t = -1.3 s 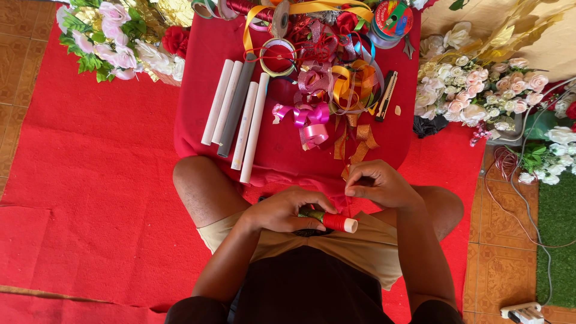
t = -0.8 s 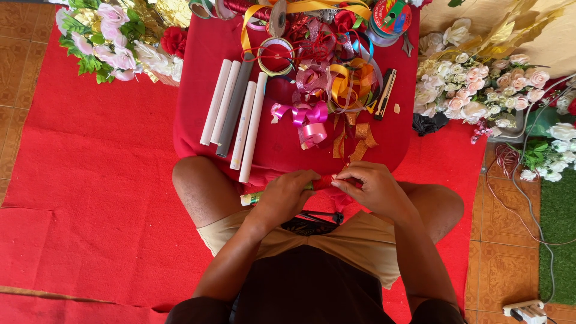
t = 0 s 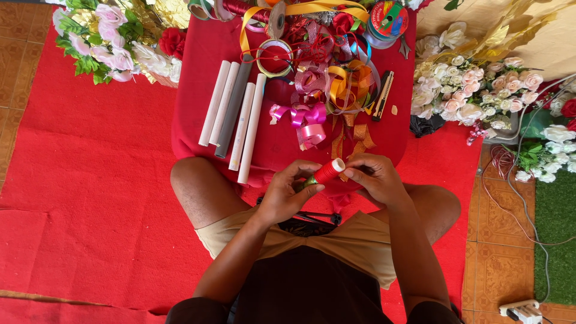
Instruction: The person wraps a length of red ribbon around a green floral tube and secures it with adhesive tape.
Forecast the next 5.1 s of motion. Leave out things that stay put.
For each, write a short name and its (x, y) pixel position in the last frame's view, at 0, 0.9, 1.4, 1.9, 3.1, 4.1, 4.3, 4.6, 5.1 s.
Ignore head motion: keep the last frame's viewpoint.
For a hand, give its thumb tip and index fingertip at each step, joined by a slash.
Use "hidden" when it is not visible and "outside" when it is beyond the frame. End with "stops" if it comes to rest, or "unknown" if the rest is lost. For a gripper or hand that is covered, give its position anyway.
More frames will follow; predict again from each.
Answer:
green tube wrapped with red ribbon: (311, 180) (299, 188) (304, 172) (315, 189) (304, 184) (317, 177) (320, 173) (330, 155) (329, 150)
left hand: (322, 186)/(320, 166) (314, 191)/(320, 178) (315, 177)/(311, 158) (325, 197)/(329, 176) (319, 185)/(326, 169) (326, 180)/(321, 160) (331, 177)/(324, 155) (339, 160)/(331, 140) (339, 155)/(339, 140)
right hand: (342, 171)/(341, 174) (330, 177)/(332, 177) (341, 168)/(336, 169) (345, 173)/(343, 176) (340, 164)/(338, 166) (340, 164)/(341, 161) (341, 164)/(343, 161) (349, 151)/(352, 150) (346, 149)/(351, 148)

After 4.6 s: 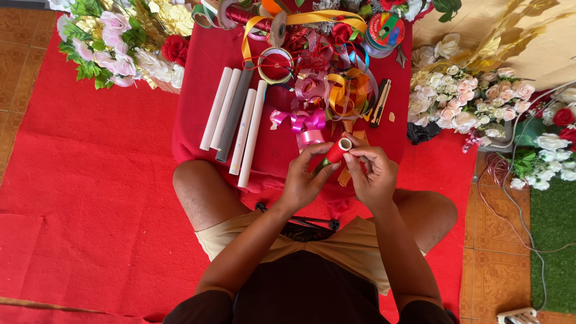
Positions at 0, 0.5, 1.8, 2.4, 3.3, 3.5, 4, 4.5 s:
green tube wrapped with red ribbon: (329, 159) (329, 155) (339, 151) (340, 151) (341, 148) (337, 150) (343, 172) (330, 190)
left hand: (338, 165)/(331, 145) (338, 159)/(338, 145) (339, 151)/(342, 152) (341, 153)/(346, 150) (347, 154)/(349, 135) (348, 156)/(342, 127) (347, 180)/(352, 172) (333, 194)/(341, 189)
right hand: (348, 156)/(351, 155) (345, 153)/(350, 153) (347, 152)/(351, 151) (351, 148)/(354, 148) (355, 146)/(358, 146) (355, 146)/(357, 146) (364, 156)/(371, 155) (354, 168)/(355, 167)

